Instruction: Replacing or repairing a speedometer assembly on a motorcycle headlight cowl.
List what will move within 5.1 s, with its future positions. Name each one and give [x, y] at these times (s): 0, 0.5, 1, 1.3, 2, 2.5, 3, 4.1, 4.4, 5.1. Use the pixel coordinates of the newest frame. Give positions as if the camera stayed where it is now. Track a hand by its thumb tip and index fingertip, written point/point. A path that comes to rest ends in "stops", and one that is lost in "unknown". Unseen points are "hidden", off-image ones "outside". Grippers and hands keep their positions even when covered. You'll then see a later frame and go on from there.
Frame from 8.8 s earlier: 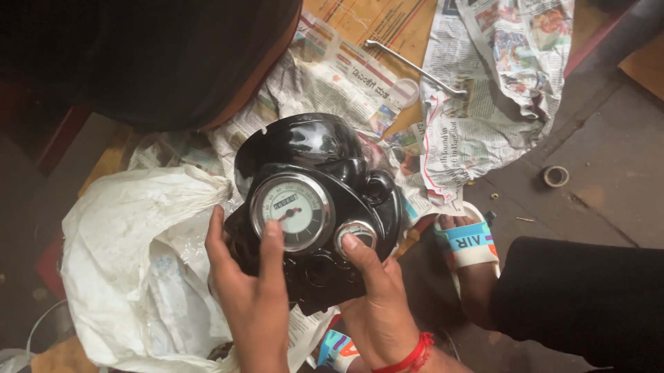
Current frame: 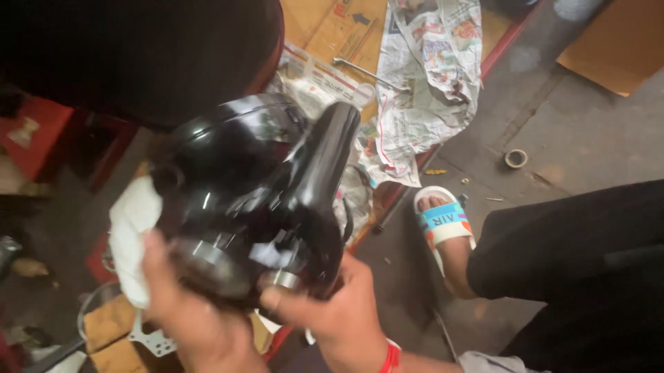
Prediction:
glossy black headlight cowl with speedometer: [254, 202] [263, 192] [274, 197] [274, 205] [268, 207] [274, 201] [275, 196] [282, 169] [278, 171] [275, 165]
small chrome gauge with red needle: [280, 282] [300, 197] [305, 196] [303, 199] [305, 200] [309, 195] [296, 196] [288, 185] [283, 184] [277, 184]
black rubber ring: hidden hidden hidden hidden hidden [224, 268] [206, 266] [287, 187] [281, 186] [275, 184]
right hand: [272, 296]/[277, 257] [294, 208]/[283, 202] [296, 205]/[288, 202] [294, 211]/[295, 201] [294, 212]/[298, 203] [301, 200]/[296, 196] [312, 196]/[293, 187] [318, 184]/[298, 184] [318, 180]/[293, 182] [339, 183]/[302, 180]

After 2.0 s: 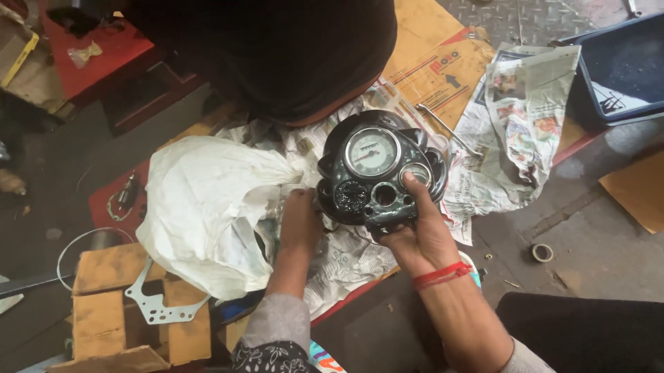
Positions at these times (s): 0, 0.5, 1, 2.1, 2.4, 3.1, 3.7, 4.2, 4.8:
glossy black headlight cowl with speedometer: [381, 171] [386, 169] [399, 163] [418, 144] [417, 144] [421, 137] [419, 137] [426, 141] [427, 138]
small chrome gauge with red needle: [415, 177] [416, 176] [415, 170] [418, 158] [416, 155] [423, 151] [424, 151] [424, 152] [412, 148]
black rubber ring: hidden [307, 209] [353, 186] [422, 158] [420, 155] [422, 150] [423, 141] [491, 113] [408, 187]
left hand: [319, 211]/[317, 194] [319, 207]/[308, 195] [360, 206]/[346, 176] [429, 175]/[420, 147] [432, 170]/[417, 141] [432, 159]/[422, 139] [431, 159]/[417, 134] [431, 158]/[416, 124] [416, 154]/[407, 131]
right hand: [410, 181]/[400, 180] [419, 174]/[396, 175] [435, 173]/[409, 163] [436, 168]/[416, 162] [439, 165]/[415, 159] [458, 172]/[420, 161] [439, 172]/[430, 143] [480, 141]/[480, 133] [416, 184]/[406, 182]

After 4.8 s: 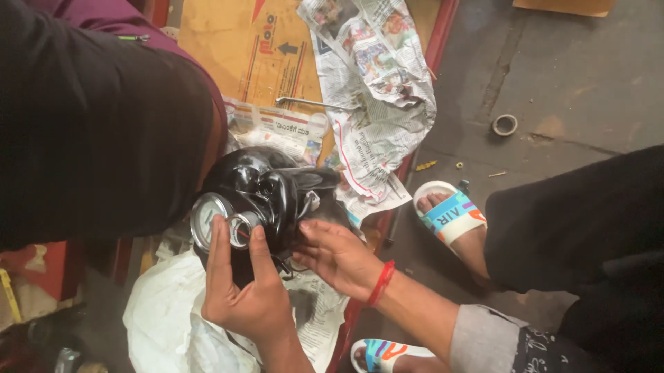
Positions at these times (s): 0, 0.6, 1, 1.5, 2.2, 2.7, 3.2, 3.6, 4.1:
black rubber ring: [304, 232] [324, 211] [315, 209] [318, 209] [322, 205] [323, 208] [306, 223] [298, 220] [300, 221]
left hand: [255, 229]/[224, 221] [253, 229]/[231, 221] [256, 231]/[236, 224] [259, 232]/[240, 224] [263, 231]/[245, 220] [262, 232]/[244, 220] [259, 233]/[241, 224] [258, 234]/[238, 223] [257, 233]/[232, 224]
right hand: [308, 224]/[301, 226] [338, 205]/[326, 205] [329, 200]/[315, 198] [318, 194]/[312, 200] [330, 199]/[313, 195] [312, 208]/[314, 201] [321, 210]/[310, 211] [313, 217]/[298, 210] [304, 232]/[298, 220]

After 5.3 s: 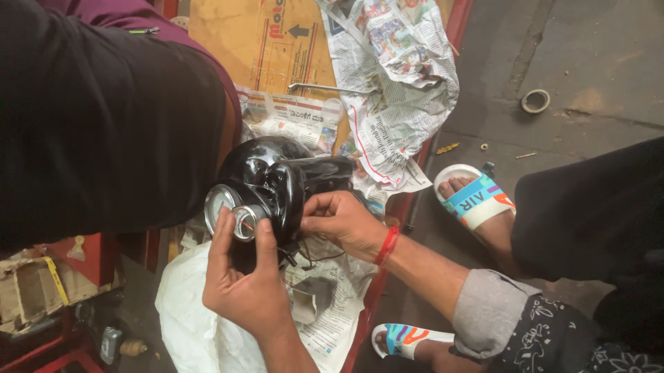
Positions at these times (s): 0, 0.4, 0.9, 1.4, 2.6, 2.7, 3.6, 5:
small chrome gauge with red needle: [247, 222] [243, 226] [247, 220] [250, 215] [224, 220] [222, 220] [235, 219] [232, 211]
left hand: [264, 225]/[232, 213] [259, 229]/[229, 219] [261, 219]/[237, 210] [263, 217]/[241, 206] [243, 223]/[213, 225] [240, 221]/[212, 223] [249, 224]/[214, 219] [250, 215]/[214, 213]
right hand: [303, 222]/[300, 218] [300, 224]/[296, 219] [303, 225]/[290, 218] [316, 218]/[299, 217] [318, 209]/[298, 208] [316, 210]/[296, 206] [290, 207]/[285, 196] [294, 214]/[285, 198]

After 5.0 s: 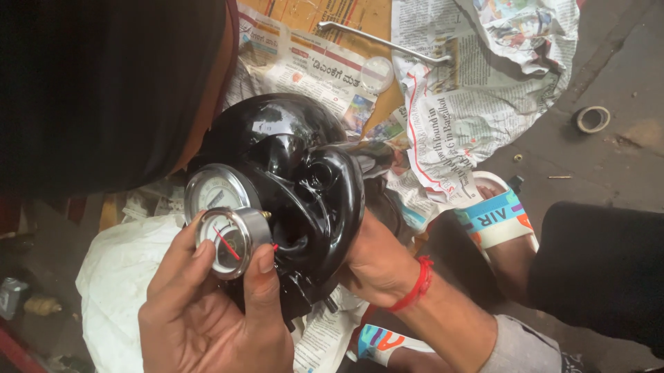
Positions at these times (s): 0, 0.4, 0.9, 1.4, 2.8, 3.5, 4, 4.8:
glossy black headlight cowl with speedometer: [278, 199] [276, 197] [273, 198] [270, 201] [273, 193] [258, 200] [250, 210] [253, 208]
small chrome gauge with red needle: [231, 241] [231, 233] [231, 237] [229, 237] [237, 238] [222, 221] [217, 226] [216, 275]
left hand: [260, 249]/[201, 243] [263, 247]/[197, 236] [269, 244]/[204, 236] [262, 247]/[195, 236] [265, 245]/[208, 238] [262, 233]/[206, 231] [255, 238]/[209, 237] [251, 258]/[217, 245]
right hand: [312, 237]/[295, 206] [301, 233]/[285, 210] [306, 224]/[288, 205] [306, 232]/[287, 213] [314, 222]/[300, 209] [363, 200]/[295, 193] [341, 204]/[285, 196] [301, 222]/[265, 209]

